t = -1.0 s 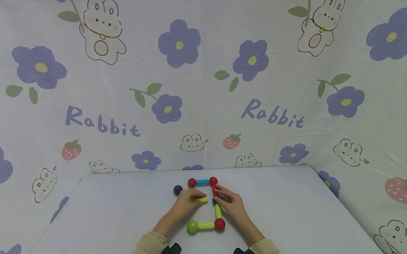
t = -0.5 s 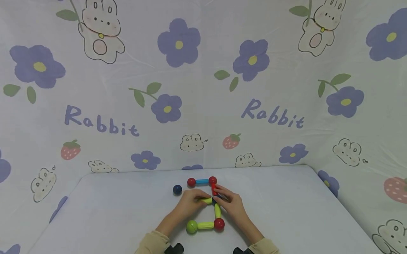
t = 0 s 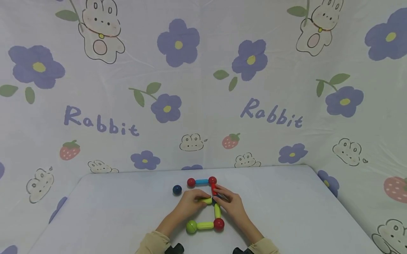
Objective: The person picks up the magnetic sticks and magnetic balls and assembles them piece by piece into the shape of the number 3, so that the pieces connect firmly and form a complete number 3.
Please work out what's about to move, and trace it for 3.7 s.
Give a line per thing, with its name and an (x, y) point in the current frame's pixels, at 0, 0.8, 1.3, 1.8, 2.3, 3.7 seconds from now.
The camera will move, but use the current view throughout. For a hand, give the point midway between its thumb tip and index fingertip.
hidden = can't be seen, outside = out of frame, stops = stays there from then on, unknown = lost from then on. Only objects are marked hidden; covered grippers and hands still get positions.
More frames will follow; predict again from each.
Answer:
dark blue magnetic ball: (177, 190) (177, 190) (177, 190) (177, 190) (180, 192) (194, 203)
left hand: (212, 193) (200, 181) (190, 178) (186, 182) (189, 185) (202, 196)

